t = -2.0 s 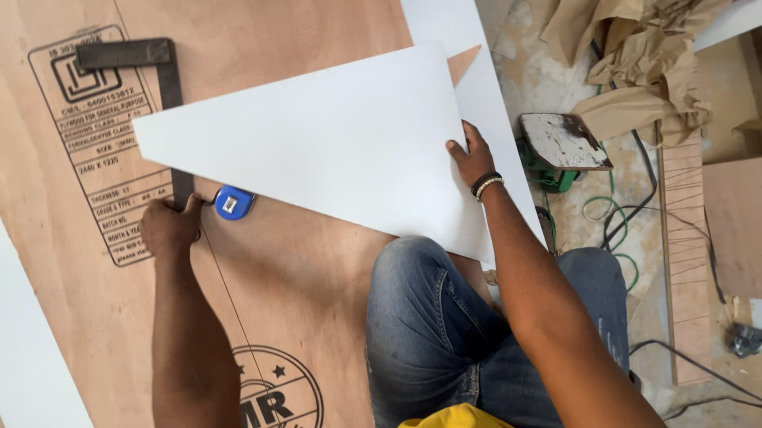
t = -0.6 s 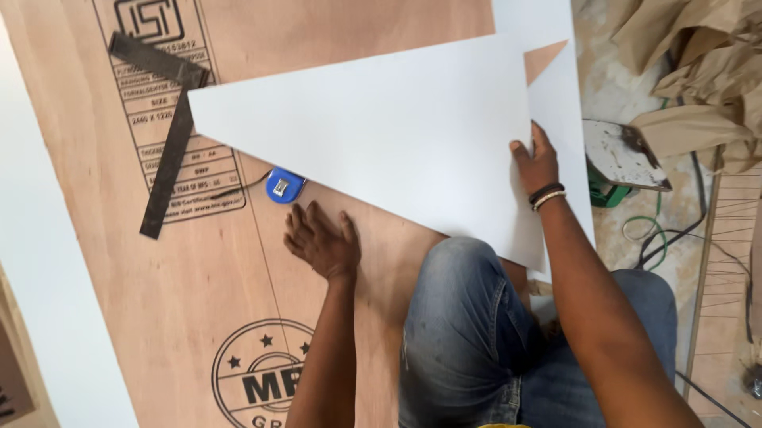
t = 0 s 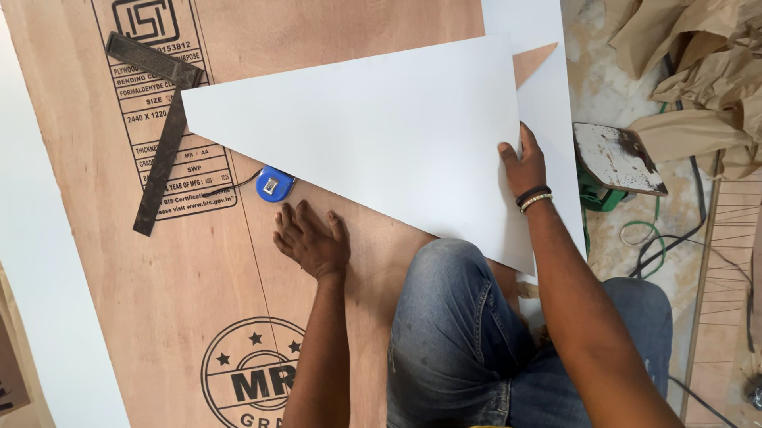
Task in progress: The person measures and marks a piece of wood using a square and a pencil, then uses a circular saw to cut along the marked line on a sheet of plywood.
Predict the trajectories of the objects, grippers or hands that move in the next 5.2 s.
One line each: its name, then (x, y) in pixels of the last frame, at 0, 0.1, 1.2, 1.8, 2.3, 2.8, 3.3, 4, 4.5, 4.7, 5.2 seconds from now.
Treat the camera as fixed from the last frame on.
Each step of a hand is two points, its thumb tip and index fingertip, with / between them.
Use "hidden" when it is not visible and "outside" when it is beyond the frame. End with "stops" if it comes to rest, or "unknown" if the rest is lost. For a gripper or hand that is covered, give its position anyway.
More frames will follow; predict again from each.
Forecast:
tapered plywood panel with one white face: (391, 143) (389, 141) (390, 140) (407, 136) (408, 134) (471, 146) (529, 171) (356, 214) (374, 196) (366, 175) (365, 148)
blue tape measure: (274, 184) (274, 184) (274, 184) (274, 184) (274, 184) (278, 201) (256, 302) stops
left hand: (331, 212)/(299, 201) (332, 212)/(300, 202) (331, 211)/(299, 200) (315, 219)/(284, 209) (317, 219)/(287, 209) (316, 216)/(269, 203) (294, 358)/(260, 350) (333, 372)/(300, 366) (344, 362)/(317, 352) (340, 350)/(314, 341) (374, 104)/(344, 94)
right hand: (500, 144)/(515, 122) (500, 142)/(516, 120) (504, 146)/(515, 121) (496, 146)/(500, 127) (497, 142)/(505, 124) (594, 147)/(607, 165) (640, 226)/(625, 215) (416, 336)/(401, 315) (465, 207)/(478, 173) (464, 199)/(469, 170) (477, 173)/(474, 158)

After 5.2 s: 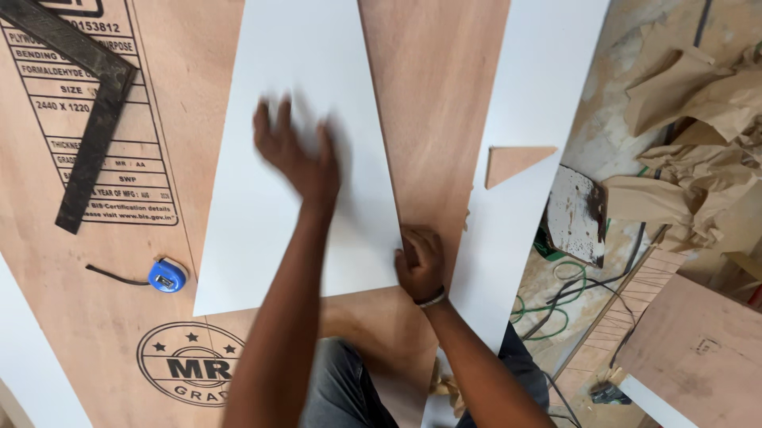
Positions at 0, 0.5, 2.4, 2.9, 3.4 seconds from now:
tapered plywood panel with one white face: (298, 178) (300, 176) (311, 172) (292, 176) (286, 197)
grey-blue pencil: hidden hidden outside (423, 228) (452, 151)
left hand: (319, 136)/(284, 116) (336, 101)/(291, 83) (347, 96)/(295, 78) (341, 83)/(289, 64) (346, 89)/(301, 74)
right hand: (403, 246)/(407, 230) (617, 161)/(614, 139) outside (413, 218)/(408, 201) (432, 155)/(431, 140)

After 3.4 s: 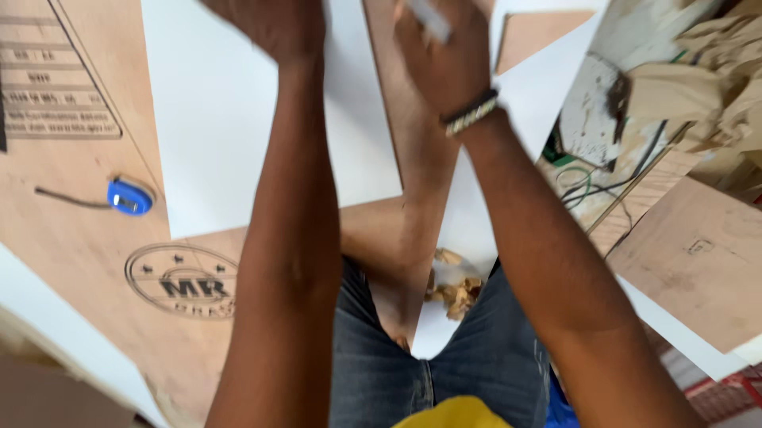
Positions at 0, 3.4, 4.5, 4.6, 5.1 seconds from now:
tapered plywood panel with one white face: (244, 113) hidden (283, 55) (292, 41) (283, 69)
grey-blue pencil: (429, 18) (433, 236) (462, 173) (447, 159) (466, 153)
right hand: (403, 25)/(400, 3) (426, 242)/(426, 214) (456, 169)/(458, 148) (444, 161)/(451, 131) (457, 159)/(458, 133)

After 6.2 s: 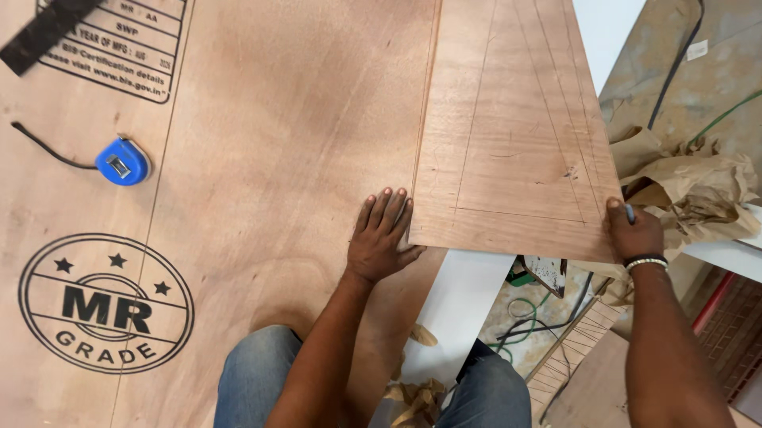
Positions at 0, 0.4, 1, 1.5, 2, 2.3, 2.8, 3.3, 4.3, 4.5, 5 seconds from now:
tapered plywood panel with one white face: (512, 131) (517, 148) (521, 157) (524, 134) (522, 131) (516, 131) (515, 170) (511, 187) (523, 148) (523, 138) (526, 138)
grey-blue pencil: (629, 213) (621, 153) (625, 156) (628, 153) (630, 151) (610, 136) (483, 94) (486, 91) (491, 85) (522, 60) (531, 66)
left hand: (424, 245)/(408, 199) (424, 250)/(411, 206) (428, 254)/(416, 208) (428, 249)/(417, 206) (430, 250)/(418, 207) (430, 248)/(419, 208) (433, 254)/(425, 213) (437, 255)/(427, 213) stops
right hand: (611, 201)/(617, 229) (610, 147)/(612, 160) (610, 145)/(608, 147) (614, 141)/(615, 154) (614, 138)/(617, 142) (599, 126)/(612, 103) (479, 105)/(481, 86) (457, 145)/(491, 109) (473, 122)/(484, 62) (483, 110)/(534, 32) (484, 109)/(566, 19)

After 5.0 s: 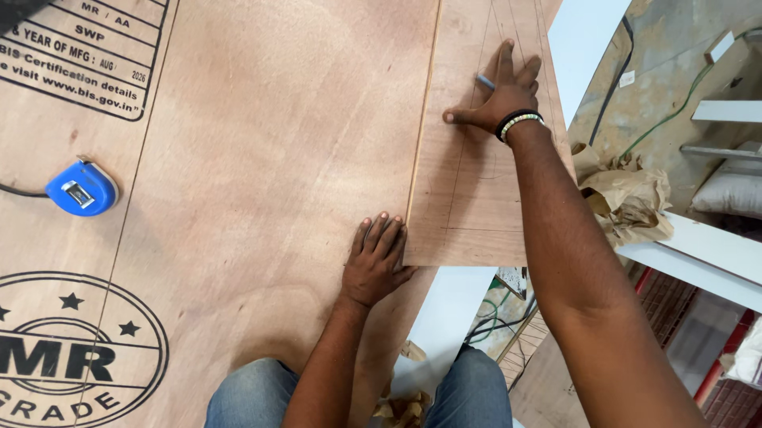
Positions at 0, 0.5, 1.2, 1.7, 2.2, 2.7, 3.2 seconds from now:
tapered plywood panel with one white face: (488, 149) (487, 158) (489, 155) (490, 156) (494, 172) (491, 176) (492, 154)
grey-blue pencil: (486, 82) (486, 85) (486, 88) (484, 88) (491, 93) (500, 90) (490, 88)
right hand: (446, 122)/(512, 40) (447, 125)/(512, 45) (448, 125)/(512, 45) (449, 127)/(512, 47) (456, 128)/(512, 58) (455, 123)/(495, 77) (453, 124)/(517, 46)

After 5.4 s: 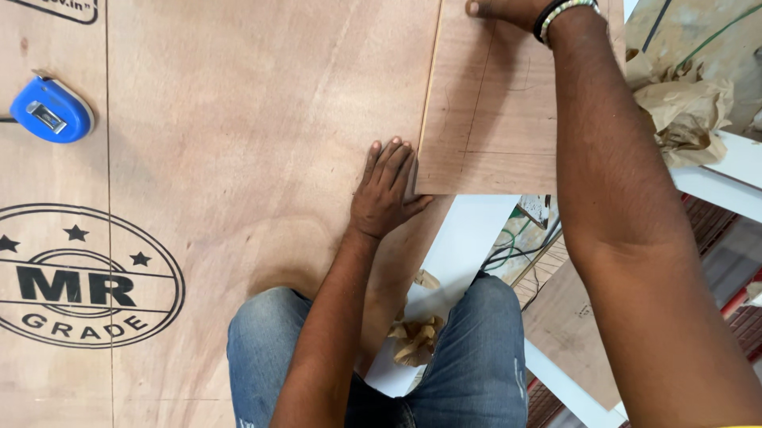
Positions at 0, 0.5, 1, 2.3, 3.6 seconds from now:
tapered plywood panel with one white face: (514, 101) (505, 107) (509, 99) (529, 26) (568, 69)
grey-blue pencil: hidden hidden hidden outside (663, 85)
left hand: (432, 194)/(409, 150) (430, 193)/(412, 156) (432, 196)/(414, 152) (396, 65)/(372, 32) (426, 69)/(391, 43)

